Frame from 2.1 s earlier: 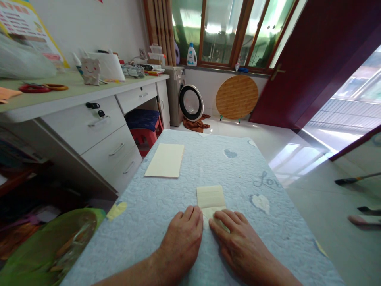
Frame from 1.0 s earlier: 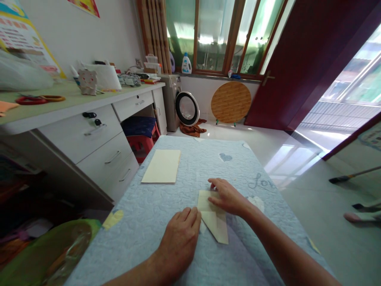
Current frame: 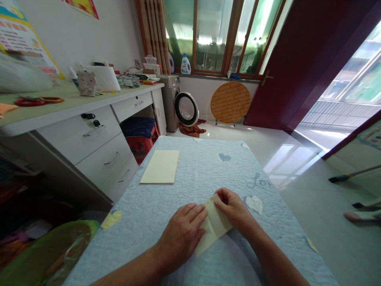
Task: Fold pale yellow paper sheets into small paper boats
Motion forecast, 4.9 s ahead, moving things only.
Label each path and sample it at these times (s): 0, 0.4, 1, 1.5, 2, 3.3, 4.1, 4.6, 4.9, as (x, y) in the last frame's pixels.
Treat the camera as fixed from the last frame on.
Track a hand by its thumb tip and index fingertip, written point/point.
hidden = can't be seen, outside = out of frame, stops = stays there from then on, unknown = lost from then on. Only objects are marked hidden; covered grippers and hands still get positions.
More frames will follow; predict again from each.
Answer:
right hand: (216, 201)/(215, 201) (219, 203)/(216, 199) (217, 202)/(214, 206) (213, 213)/(211, 216) (210, 218)/(209, 220) (211, 219)/(208, 223) stops

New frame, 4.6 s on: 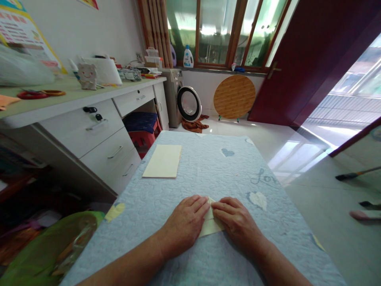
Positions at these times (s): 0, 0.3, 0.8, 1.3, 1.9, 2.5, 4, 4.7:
folded pale yellow paper sheet: (210, 218) (210, 219) (211, 219) (211, 219) (211, 220) (215, 218) (207, 218) (213, 194)
left hand: (203, 217)/(212, 204) (202, 217)/(212, 204) (202, 217)/(213, 203) (202, 218)/(215, 205) (201, 218)/(214, 204) (202, 219)/(215, 206) (207, 200)/(205, 206) (202, 196)/(198, 208)
right hand: (214, 215)/(210, 216) (213, 216)/(210, 217) (213, 216)/(212, 220) (215, 218)/(211, 217) (219, 221)/(210, 215) (233, 228)/(221, 225) (213, 206)/(217, 206) (209, 203)/(210, 189)

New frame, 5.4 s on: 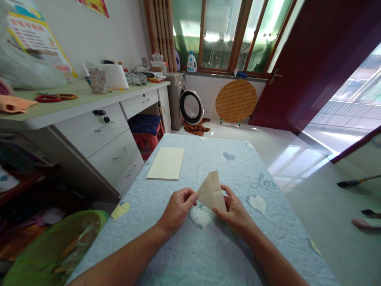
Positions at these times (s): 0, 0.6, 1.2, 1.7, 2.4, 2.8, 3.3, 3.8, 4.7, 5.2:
folded pale yellow paper sheet: (211, 193) (211, 201) (206, 220) (210, 217) stops
left hand: (200, 194)/(196, 204) (198, 193)/(191, 205) (202, 200)/(202, 201) (204, 213)/(208, 212) (211, 241)/(213, 216) (209, 239)/(211, 215) (207, 234)/(208, 222) (206, 230)/(205, 223) (203, 233)/(207, 222) (203, 230)/(206, 223)
right hand: (212, 210)/(215, 188) (220, 199)/(220, 187) (219, 207)/(221, 212) (223, 204)/(223, 211) (223, 227)/(210, 212) (219, 228)/(209, 218) (217, 226)/(211, 221) (215, 229)/(210, 219) (227, 230)/(211, 217) (225, 227)/(211, 217)

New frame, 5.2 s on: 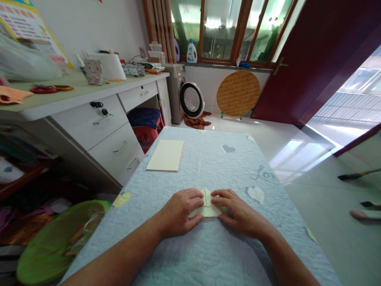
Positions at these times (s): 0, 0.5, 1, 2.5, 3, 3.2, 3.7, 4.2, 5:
left hand: (202, 218)/(205, 212) (204, 221)/(205, 211) (203, 220)/(208, 211) (202, 207)/(200, 211) (199, 202)/(194, 206) (198, 201)/(192, 205) (192, 200)/(191, 201) (201, 215)/(207, 208) (183, 220)/(190, 214)
right hand: (223, 215)/(209, 206) (223, 213)/(209, 205) (220, 209)/(215, 209) (212, 206)/(212, 213) (216, 200)/(218, 206) (216, 200)/(220, 207) (220, 199)/(223, 206) (216, 202)/(214, 210) (215, 202)/(214, 189)

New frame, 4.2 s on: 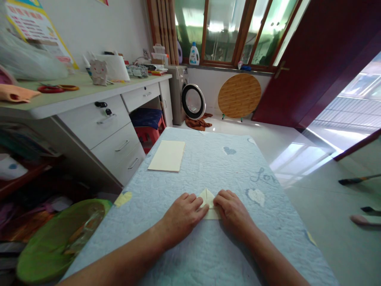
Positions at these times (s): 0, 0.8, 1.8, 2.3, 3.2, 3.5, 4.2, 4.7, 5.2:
folded pale yellow paper sheet: (210, 206) (204, 206) (206, 206) (212, 193) (210, 198) stops
left hand: (202, 215)/(208, 209) (184, 220)/(191, 215) (196, 211)/(198, 194) (210, 193)/(210, 187) (201, 202)/(201, 206) (200, 203)/(200, 207) (202, 204)/(201, 207) (200, 198)/(196, 204) (199, 198)/(195, 202)
right hand: (216, 203)/(214, 211) (216, 203)/(214, 190) (218, 207)/(219, 203) (220, 193)/(224, 184) (222, 207)/(217, 207) (225, 207)/(222, 211) (218, 203)/(218, 209) (220, 198)/(219, 202) (222, 196)/(219, 200)

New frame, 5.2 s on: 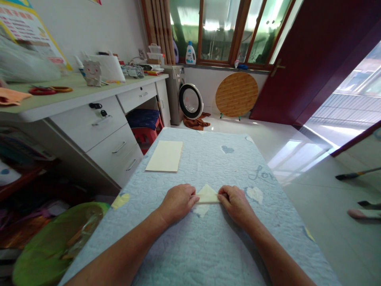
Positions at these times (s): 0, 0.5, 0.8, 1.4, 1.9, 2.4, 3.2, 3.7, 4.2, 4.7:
left hand: (197, 198)/(193, 202) (197, 198)/(192, 201) (197, 198)/(192, 201) (196, 198)/(201, 189) (204, 209)/(207, 207) (204, 208)/(208, 207) (201, 212)/(210, 203) (185, 213)/(195, 205) (182, 212)/(192, 205) (184, 213)/(191, 207)
right hand: (220, 195)/(218, 199) (220, 196)/(218, 198) (220, 196)/(219, 198) (221, 196)/(219, 198) (222, 195)/(220, 195) (225, 195)/(223, 194) (213, 197)/(209, 200) (208, 198)/(206, 193) (222, 198)/(217, 178) (232, 196)/(224, 178)

